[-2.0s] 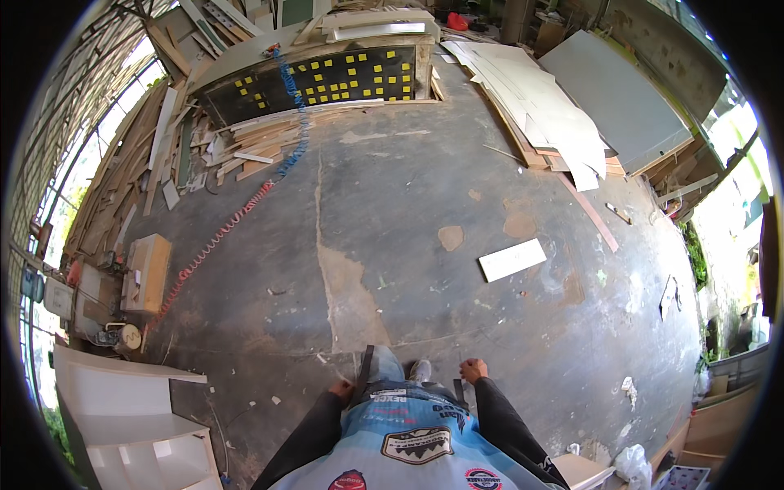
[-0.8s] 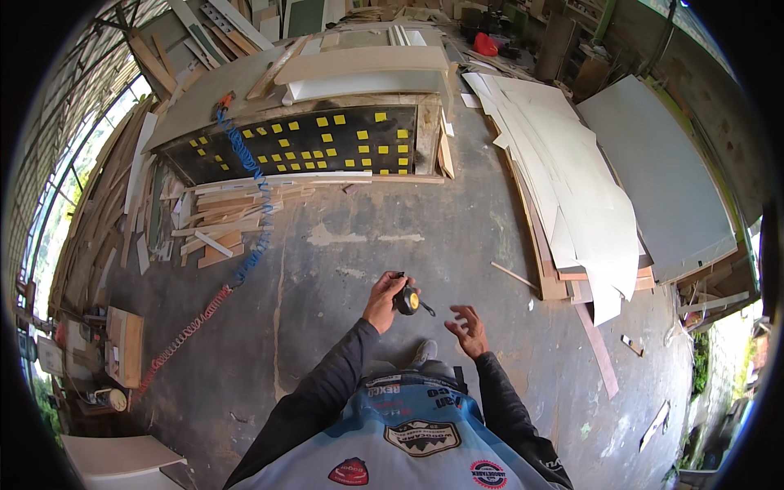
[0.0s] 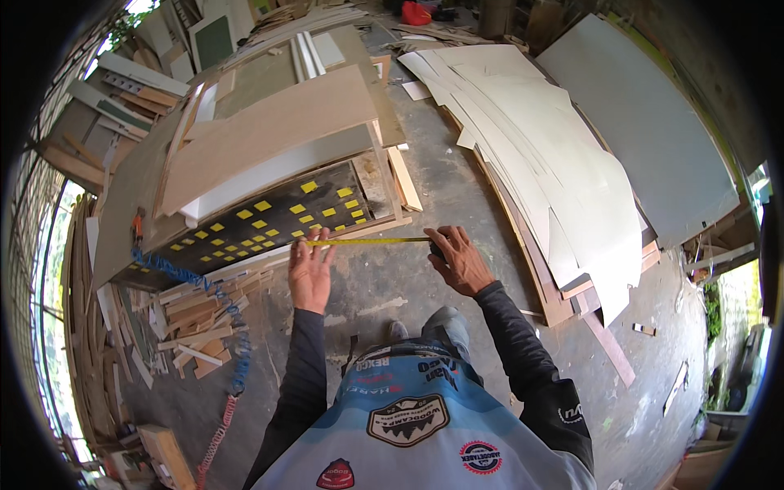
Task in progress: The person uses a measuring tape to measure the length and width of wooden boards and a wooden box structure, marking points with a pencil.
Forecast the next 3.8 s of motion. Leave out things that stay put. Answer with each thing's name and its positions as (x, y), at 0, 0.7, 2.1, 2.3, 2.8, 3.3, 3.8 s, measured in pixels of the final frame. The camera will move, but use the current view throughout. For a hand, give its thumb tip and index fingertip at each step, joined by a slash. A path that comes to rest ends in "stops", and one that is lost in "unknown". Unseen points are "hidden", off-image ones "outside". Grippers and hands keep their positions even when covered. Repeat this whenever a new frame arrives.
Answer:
black and yellow tape measure: (437, 246) (445, 154) (441, 134) stops
left hand: (300, 246)/(304, 239) (343, 169)/(345, 160) (203, 226)/(199, 225) (193, 227)/(193, 223) stops
right hand: (433, 258)/(429, 232) (446, 162)/(438, 150) (442, 140)/(433, 126) (435, 138)/(429, 125) (425, 136)/(420, 123) stops

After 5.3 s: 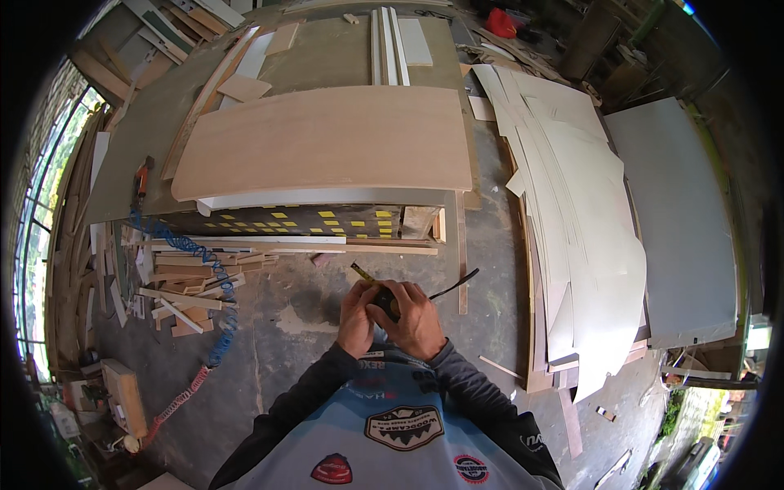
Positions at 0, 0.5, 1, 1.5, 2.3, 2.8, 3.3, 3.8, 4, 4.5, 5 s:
black and yellow tape measure: (385, 303) (353, 292) (254, 140) (327, 121) stops
narrow white-faced board: (462, 254) (462, 254) (462, 254) (477, 265) stops
left hand: (371, 289)/(377, 285) (333, 267)/(347, 270) (258, 134)/(247, 118) (336, 126)/(334, 105) stops
right hand: (374, 312)/(385, 281) (371, 315)/(375, 290) (455, 245)/(475, 236) (467, 262)/(479, 256) (466, 271)/(472, 267) stops

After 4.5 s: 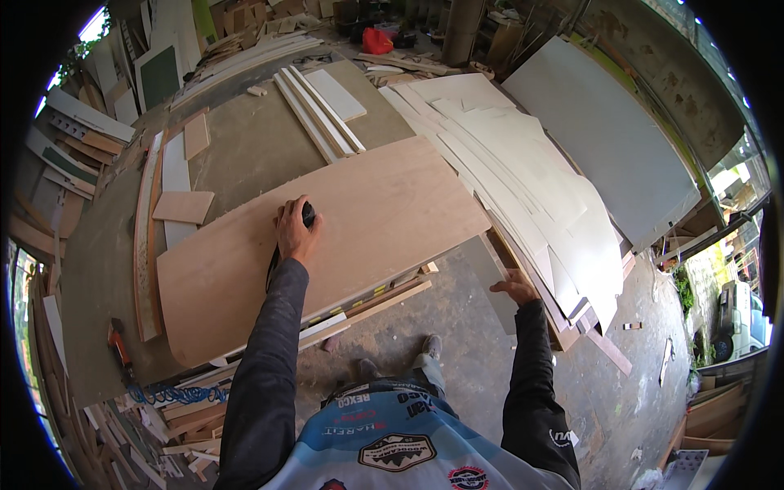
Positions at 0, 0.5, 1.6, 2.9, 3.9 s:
black and yellow tape measure: (306, 214) (306, 214) (330, 278) (326, 279) (398, 242)
narrow white-faced board: (497, 284) (497, 284) (492, 292) (476, 309) (461, 307)
left hand: (317, 217)/(306, 197) (316, 217)/(306, 197) (355, 309)/(351, 279) (330, 300)/(339, 273) (409, 262)/(411, 236)
right hand: (492, 290)/(492, 285) (495, 291)/(493, 285) (499, 296)/(475, 305) (468, 320)/(449, 318) (460, 297)/(452, 319)

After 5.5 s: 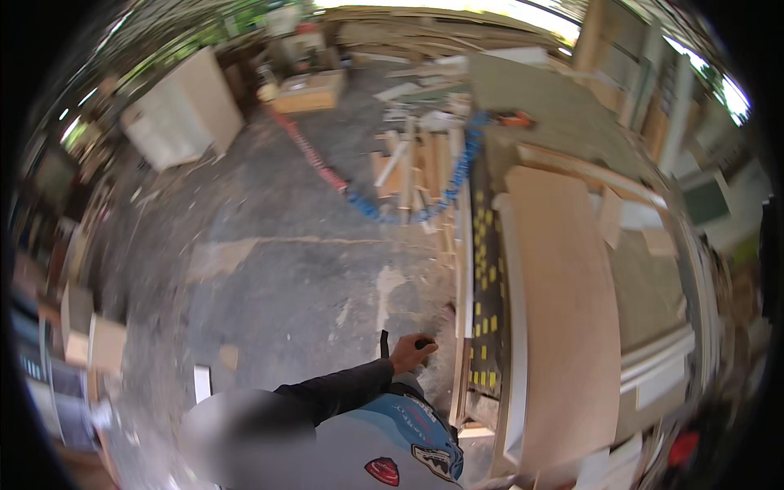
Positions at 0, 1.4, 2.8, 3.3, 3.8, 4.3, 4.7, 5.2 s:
black and yellow tape measure: (423, 347) (402, 419) (394, 434) (390, 423) (368, 391) (367, 332) (442, 306) (451, 298)
long plywood-topped box structure: (566, 312) (545, 287) (543, 289) (547, 286) (555, 308) (554, 315) (548, 316) (532, 317)
left hand: (434, 347)/(432, 344) (415, 418)/(410, 417) (407, 437)/(400, 433) (400, 427)/(392, 421) (380, 399)/(374, 393) (378, 335)/(373, 333) (455, 298)/(452, 298) (467, 293)/(463, 295)
right hand: (581, 444)/(577, 450) (616, 387)/(617, 394) (611, 388)/(619, 396) (604, 403)/(609, 402) (571, 438)/(568, 431) (521, 470)/(526, 459) (505, 455)/(510, 460) (479, 457)/(486, 467)

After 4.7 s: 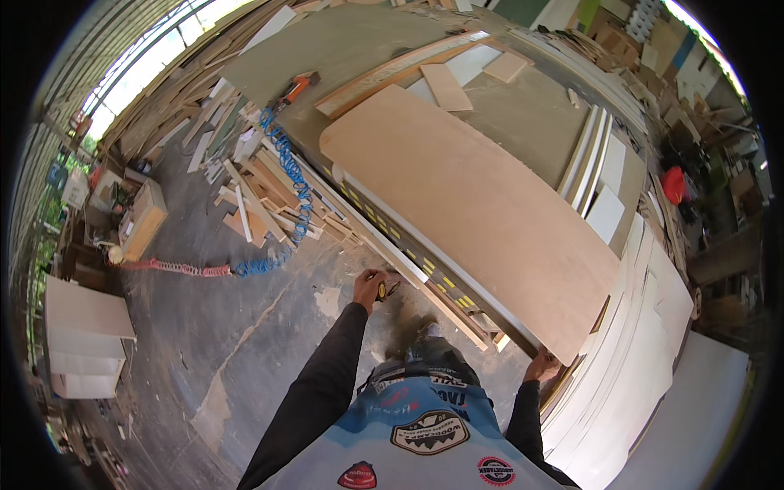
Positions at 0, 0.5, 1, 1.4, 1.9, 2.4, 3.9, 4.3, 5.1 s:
black and yellow tape measure: (380, 289) (380, 277) (358, 302) (347, 300) (350, 252) (327, 178) (325, 219) (360, 264) (391, 248)
long plywood-topped box structure: (472, 214) (459, 229) (478, 229) (478, 229) (478, 229) (470, 215) (472, 231) stops
dark pencil: hidden hidden hidden hidden hidden hidden hidden (400, 426) (450, 356)
left hand: (383, 274)/(381, 275) (388, 261)/(387, 265) (362, 311)/(363, 308) (350, 309)/(350, 304) (360, 239)/(362, 244) (327, 151)/(335, 162) (323, 199)/(337, 203) (368, 259)/(382, 252) (395, 256)/(403, 250)
right hand: (542, 346)/(550, 345) (524, 368)/(536, 369) (393, 373)/(399, 369) (332, 406)/(329, 401) (342, 407)/(341, 403) (367, 411)/(369, 408) (357, 401)/(365, 400) (432, 421)/(427, 418) (479, 343)/(483, 347)

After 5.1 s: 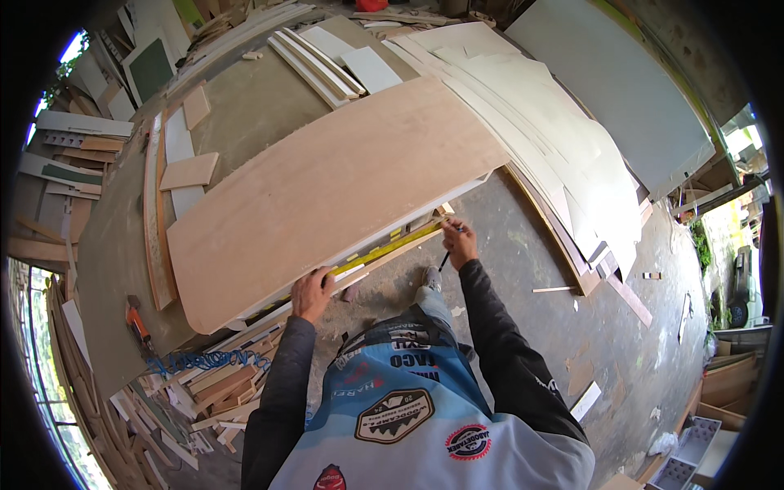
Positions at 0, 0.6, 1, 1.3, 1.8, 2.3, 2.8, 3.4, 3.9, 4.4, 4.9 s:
black and yellow tape measure: (321, 281) (276, 302) (279, 303) (285, 302) (286, 303) (284, 303) (286, 304) (288, 318) (276, 320) (283, 308) (287, 306)
dark pencil: (447, 255) (476, 214) (478, 216) (476, 217) (448, 247) (408, 241) (396, 240) (444, 255) (453, 239) (457, 206) (462, 206)
left hand: (331, 279)/(328, 269) (285, 290)/(274, 281) (289, 293)/(280, 285) (292, 294)/(288, 289) (295, 295)/(291, 291) (295, 297)/(291, 293) (297, 298)/(293, 294) (296, 312)/(292, 313) (288, 315)/(285, 313) (294, 300)/(287, 298) (298, 295)/(291, 293)
right hand: (443, 223)/(448, 220) (480, 180)/(488, 182) (483, 182)/(485, 182) (488, 186)/(486, 189) (454, 212)/(445, 212) (399, 226)/(391, 225) (383, 233)/(383, 237) (431, 266)/(426, 275) (437, 236)/(430, 242) (439, 206)/(435, 215) (446, 204)/(444, 214)

